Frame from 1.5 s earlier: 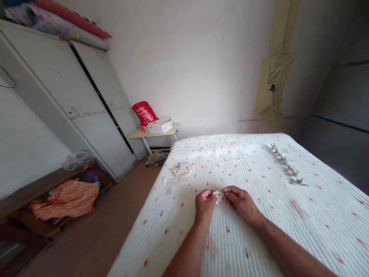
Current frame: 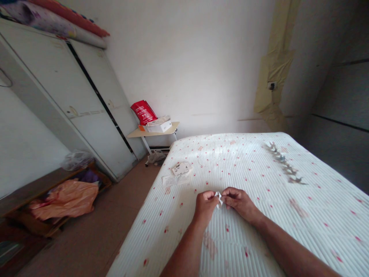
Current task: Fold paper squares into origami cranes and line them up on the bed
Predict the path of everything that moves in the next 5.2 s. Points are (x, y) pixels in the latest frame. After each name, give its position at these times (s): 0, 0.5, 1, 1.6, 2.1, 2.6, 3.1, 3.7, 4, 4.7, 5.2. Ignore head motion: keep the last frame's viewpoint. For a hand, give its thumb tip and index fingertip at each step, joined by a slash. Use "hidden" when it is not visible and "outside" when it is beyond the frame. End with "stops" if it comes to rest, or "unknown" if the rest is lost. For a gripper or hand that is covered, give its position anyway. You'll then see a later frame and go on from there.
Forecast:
left hand: (220, 198)/(221, 203) (221, 200)/(222, 201) (221, 201)/(222, 204) (219, 203)/(224, 201) (220, 202)/(223, 204) (221, 202)/(223, 205) (221, 200)/(222, 200) (221, 200)/(223, 198) (220, 201)/(223, 197) (219, 193)/(222, 195) (220, 194)/(220, 199)

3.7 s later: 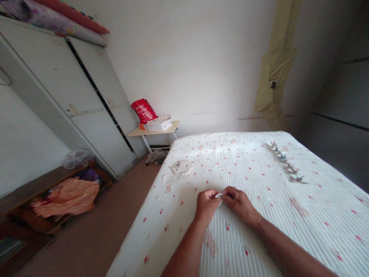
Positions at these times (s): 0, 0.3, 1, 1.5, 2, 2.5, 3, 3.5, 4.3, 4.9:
left hand: (221, 199)/(223, 197) (220, 199)/(223, 196) (219, 192)/(222, 194) (220, 193)/(221, 197) (219, 194)/(220, 195) (220, 196)/(220, 195) (221, 199)/(222, 198) (222, 198)/(222, 195) (221, 200)/(219, 189) (222, 200)/(218, 187)

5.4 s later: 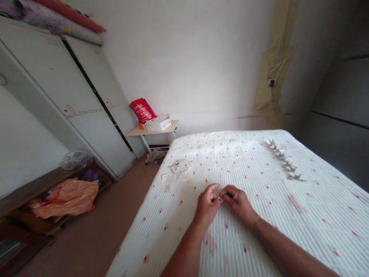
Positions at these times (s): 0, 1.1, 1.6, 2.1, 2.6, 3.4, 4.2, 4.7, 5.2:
left hand: (220, 200)/(219, 186) (217, 197)/(219, 201) (215, 196)/(218, 199) (216, 199)/(219, 202) (219, 205)/(218, 207) stops
right hand: (222, 193)/(222, 198) (226, 194)/(224, 199) (227, 194)/(226, 198) (227, 199)/(227, 205) (226, 205)/(231, 210) (229, 203)/(225, 205) (229, 210)/(229, 209) (231, 193)/(229, 195) (226, 199)/(226, 201)

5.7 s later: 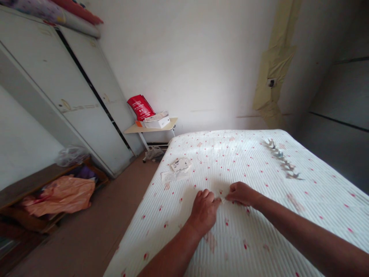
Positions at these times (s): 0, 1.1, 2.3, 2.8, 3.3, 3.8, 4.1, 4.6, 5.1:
left hand: (218, 203)/(220, 204) (213, 195)/(214, 195) (217, 201)/(214, 196) (212, 202)/(215, 197) (213, 201)/(218, 200) (213, 201)/(218, 200) (211, 203)/(218, 200) (217, 204)/(224, 193) (218, 200)/(221, 193)
right hand: (230, 198)/(232, 201) (228, 200)/(223, 201) (228, 200)/(222, 200) (231, 200)/(226, 202) (225, 195)/(226, 197) (229, 199)/(230, 199) (236, 200)/(231, 199) (234, 202)/(227, 200) (233, 202)/(225, 194)

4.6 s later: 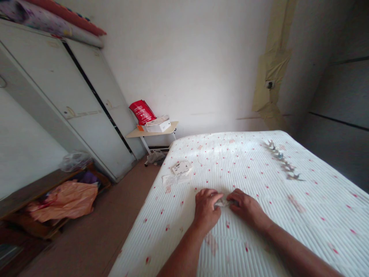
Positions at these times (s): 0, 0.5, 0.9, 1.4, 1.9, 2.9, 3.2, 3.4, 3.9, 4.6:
small white folded origami paper: (223, 202) (222, 198) (223, 194) (225, 197) stops
left hand: (217, 207)/(225, 195) (218, 202)/(221, 195) (224, 198)/(223, 195) (222, 197)/(220, 198) (220, 197)/(220, 198) (220, 197)/(218, 197) (222, 197)/(220, 197) (221, 197)/(220, 198) (221, 198)/(221, 197) (223, 202)/(225, 194)
right hand: (234, 205)/(227, 202) (234, 204)/(226, 196) (229, 197)/(224, 193) (234, 194)/(230, 191) (227, 200)/(227, 198) (227, 195)/(227, 194) (223, 201)/(224, 196) (223, 201)/(223, 196) (225, 202)/(222, 196) (227, 196)/(226, 192)

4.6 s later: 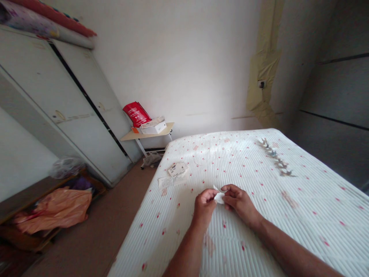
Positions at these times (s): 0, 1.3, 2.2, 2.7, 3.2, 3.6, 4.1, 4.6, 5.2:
left hand: (219, 202)/(222, 194) (214, 194)/(214, 187) (216, 195)/(216, 188) (219, 203)/(222, 189) (215, 201)/(221, 191) (214, 196)/(216, 189) (216, 198)/(219, 191) stops
right hand: (223, 196)/(222, 191) (221, 201)/(220, 191) (222, 200)/(220, 191) (224, 199)/(221, 194) (223, 199)/(222, 200) (224, 193)/(222, 194) (222, 196)/(220, 198) (223, 197)/(222, 199) (222, 198)/(223, 201)

